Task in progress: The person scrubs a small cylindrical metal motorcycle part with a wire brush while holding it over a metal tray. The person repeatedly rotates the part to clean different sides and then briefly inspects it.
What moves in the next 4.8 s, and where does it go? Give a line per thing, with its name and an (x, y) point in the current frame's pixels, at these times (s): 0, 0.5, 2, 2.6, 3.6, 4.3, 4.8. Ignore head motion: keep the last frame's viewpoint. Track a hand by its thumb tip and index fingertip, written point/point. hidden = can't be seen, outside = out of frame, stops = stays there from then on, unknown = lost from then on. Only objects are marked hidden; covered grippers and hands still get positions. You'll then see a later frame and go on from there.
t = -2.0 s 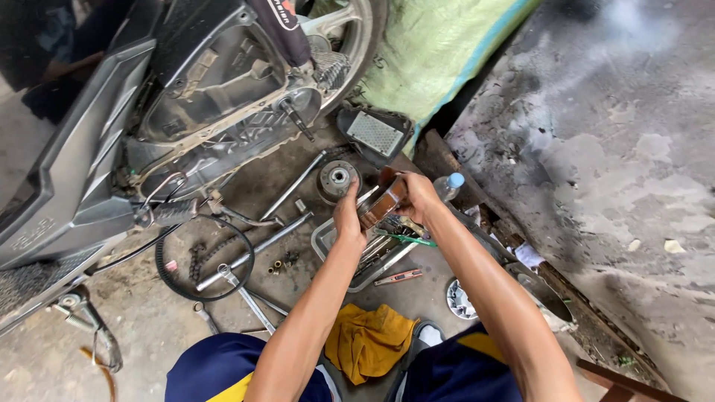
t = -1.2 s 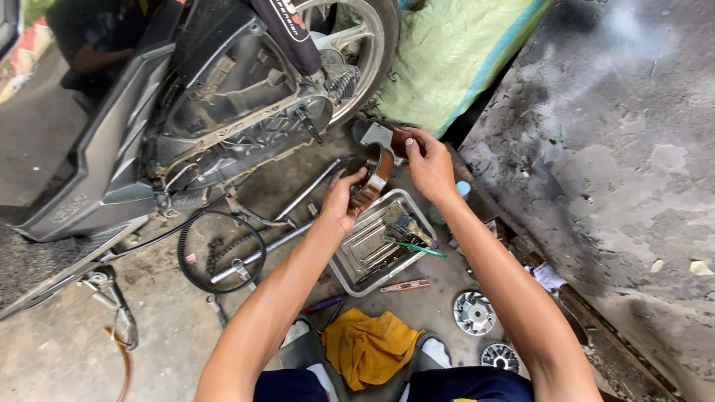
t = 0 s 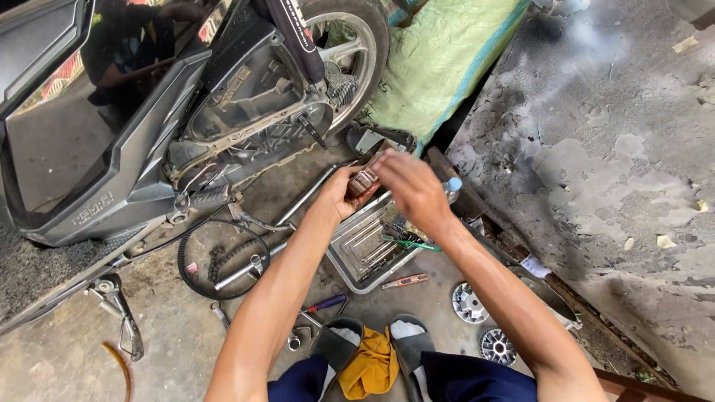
round metal clutch assembly with brown pads: (362, 183) (359, 180) (355, 203) (371, 164) (363, 170) stops
brown sandpaper strip: (383, 154) (379, 154) (369, 183) (383, 148) stops
left hand: (366, 169)/(365, 175) (361, 164)/(358, 165) (376, 214)/(368, 207) (394, 173)/(380, 167) (381, 181)/(376, 175) (372, 187)/(373, 180) (385, 183)/(382, 173)
right hand: (384, 180)/(370, 168) (390, 157)/(381, 143) (373, 206)/(359, 199) (389, 159)/(381, 146) (375, 177)/(366, 168) (373, 186)/(363, 178) (386, 172)/(377, 162)

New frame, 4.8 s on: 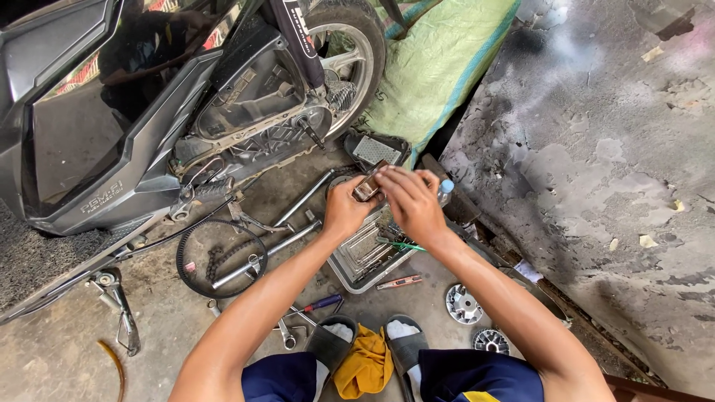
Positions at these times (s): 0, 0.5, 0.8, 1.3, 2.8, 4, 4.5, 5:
brown sandpaper strip: (381, 170) (379, 169) (378, 169) (380, 171) (376, 172) (382, 177) (393, 180) (384, 178)
right hand: (384, 189)/(376, 179) (379, 191)/(370, 181) (377, 193)/(367, 184) (375, 198)/(366, 190) (376, 192)/(369, 184) (392, 187)/(382, 176) (404, 180)/(398, 172) (376, 208)/(365, 199)

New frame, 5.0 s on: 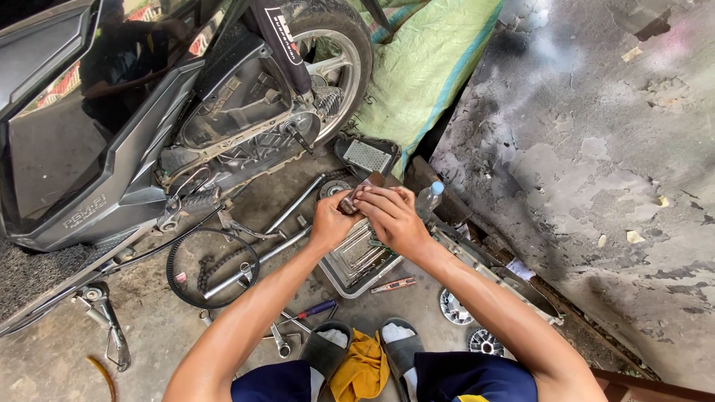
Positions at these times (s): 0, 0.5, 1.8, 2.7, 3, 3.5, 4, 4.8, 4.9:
right hand: (367, 212)/(355, 203) (384, 191)/(374, 177) (363, 209)/(354, 202) (368, 199)/(360, 189) (367, 197)/(358, 187) (370, 191)/(365, 183) (357, 213)/(349, 206) (374, 192)/(368, 184) (362, 204)/(355, 201)

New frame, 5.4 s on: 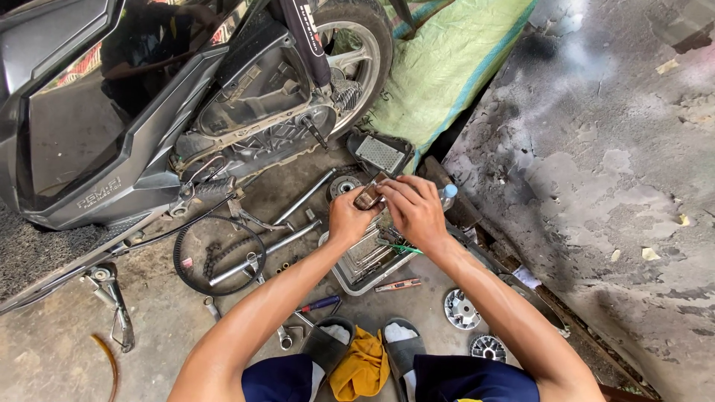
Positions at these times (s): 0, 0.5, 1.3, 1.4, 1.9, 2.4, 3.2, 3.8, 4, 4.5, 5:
right hand: (386, 196)/(380, 189) (378, 213)/(367, 208) (386, 199)/(381, 193) (373, 213)/(365, 208) (390, 195)/(383, 188) (384, 201)/(378, 195) (386, 200)/(379, 196) (381, 203)/(375, 199) (387, 194)/(382, 188) (376, 209)/(369, 203) (385, 196)/(381, 191)

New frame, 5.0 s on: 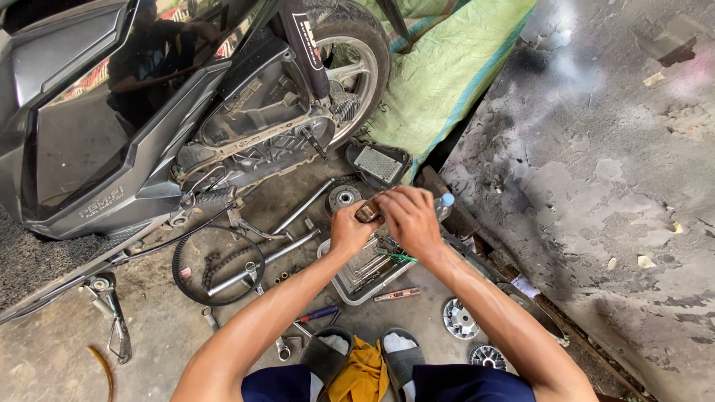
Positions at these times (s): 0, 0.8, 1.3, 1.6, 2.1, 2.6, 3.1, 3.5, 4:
left hand: (384, 223)/(379, 217) (382, 225)/(380, 215) (376, 224)/(377, 217) (380, 228)/(376, 220) (382, 223)/(377, 215) (379, 225)/(376, 217) (378, 223)/(374, 217) (373, 227)/(375, 215) (367, 228)/(369, 215)
right hand: (383, 205)/(379, 200) (380, 207)/(376, 201) (371, 217)/(363, 210) (375, 211)/(370, 206) (389, 198)/(383, 192) (373, 215)/(365, 207) (382, 206)/(377, 188) (375, 210)/(375, 189) (373, 211)/(373, 189)

